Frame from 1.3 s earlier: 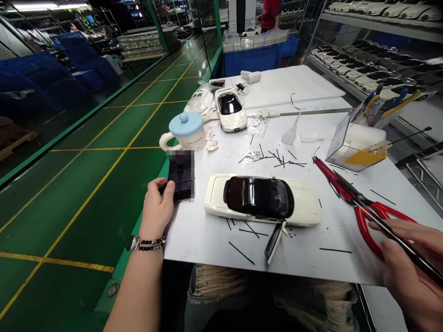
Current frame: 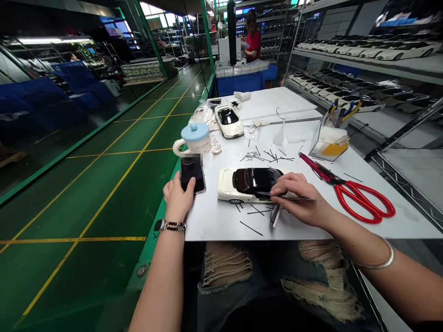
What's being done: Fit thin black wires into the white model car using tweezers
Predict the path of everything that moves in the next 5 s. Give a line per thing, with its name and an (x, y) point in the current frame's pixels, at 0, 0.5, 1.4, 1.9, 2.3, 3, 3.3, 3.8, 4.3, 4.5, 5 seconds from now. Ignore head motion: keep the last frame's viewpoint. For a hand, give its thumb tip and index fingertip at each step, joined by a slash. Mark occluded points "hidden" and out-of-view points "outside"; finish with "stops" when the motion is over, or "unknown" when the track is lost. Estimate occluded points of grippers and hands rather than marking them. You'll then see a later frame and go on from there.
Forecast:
black metal tweezers: (287, 196) (284, 178) (279, 173) (286, 175) (291, 165) (291, 163) (294, 163) (300, 173) (305, 162) (299, 150) (264, 143)
thin black wire: hidden hidden hidden hidden hidden (266, 187) (263, 189) (264, 198) (266, 205) (266, 205) (264, 200)
left hand: (192, 180)/(179, 172) (190, 179)/(184, 175) (188, 179)/(183, 178) (186, 181)/(187, 183) (207, 181)/(207, 176) (262, 188)/(267, 187) (255, 187)/(258, 183) (254, 191)/(255, 188) (256, 193)/(258, 192) (257, 195)/(260, 193) (256, 196)/(262, 194)
right hand: (276, 196)/(275, 196) (274, 185)/(276, 185) (271, 182)/(271, 179) (283, 179)/(284, 177) (285, 172)/(287, 170) (282, 166)/(290, 164) (283, 166)/(291, 165) (286, 177)/(296, 177) (292, 165)/(301, 167) (280, 156)/(286, 153) (258, 149)/(261, 147)

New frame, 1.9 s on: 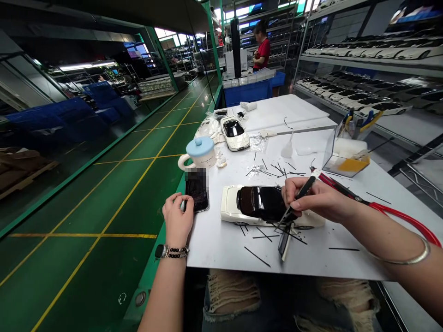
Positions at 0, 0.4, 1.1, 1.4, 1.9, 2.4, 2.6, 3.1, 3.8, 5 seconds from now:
black metal tweezers: (297, 200) (302, 189) (302, 187) (305, 187) (314, 201) (319, 188) (310, 171) (271, 157) (269, 161) (273, 157)
thin black wire: hidden hidden (273, 214) (270, 215) (272, 225) (275, 235) (274, 236) (271, 231) stops
left hand: (190, 199)/(192, 201) (210, 201)/(210, 196) (269, 214)/(275, 214) (262, 211)/(265, 208) (261, 215)/(261, 213) (263, 219)/(265, 217) (264, 221)/(268, 220) (263, 224)/(269, 222) stops
right hand: (293, 207)/(294, 203) (295, 199)/(298, 195) (291, 191)/(301, 188) (293, 192)/(302, 189) (297, 205)/(309, 204) (304, 192)/(314, 193) (289, 178)/(296, 174) (265, 165)/(268, 163) (262, 168)/(266, 167) (264, 164)/(269, 163)

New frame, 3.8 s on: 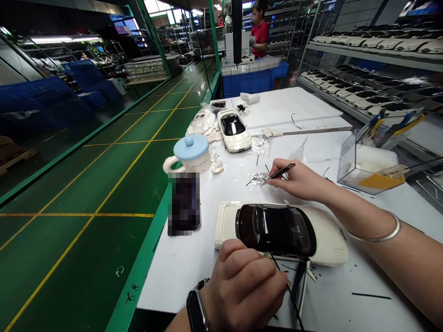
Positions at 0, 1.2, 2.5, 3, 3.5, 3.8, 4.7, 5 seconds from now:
black metal tweezers: (279, 172) (284, 168) (286, 168) (286, 165) (283, 166) (280, 168) (406, 180) hidden
thin black wire: (289, 290) (288, 291) (287, 290) (287, 290) (287, 290) (287, 289) (305, 276) (304, 254)
left hand: (275, 277)/(285, 279) (277, 279)/(284, 280) (274, 278)/(283, 279) (273, 276)/(282, 278) (274, 277)/(283, 279) (274, 278)/(284, 281) (291, 260)/(300, 261) (294, 247)/(299, 248)
right hand: (270, 181)/(273, 179) (273, 176)/(278, 175) (274, 174)/(279, 174) (275, 172)/(279, 171) (274, 173)/(278, 171) (273, 175)/(276, 173) (337, 181)/(363, 188) (417, 246)/outside

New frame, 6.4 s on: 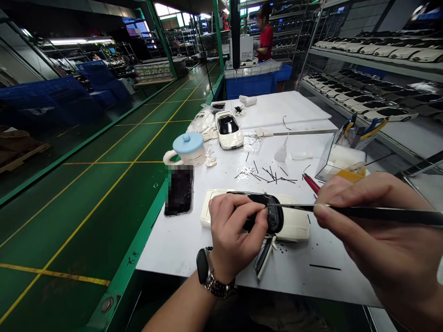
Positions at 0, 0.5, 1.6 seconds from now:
black metal tweezers: (363, 213) (361, 208) (332, 232)
thin black wire: (268, 212) (267, 213) (259, 229)
left hand: (260, 209)/(264, 209) (259, 210)/(264, 211) (249, 228)/(254, 220)
right hand: (317, 207)/(338, 210) (323, 209)/(343, 205) (305, 236)/(321, 233)

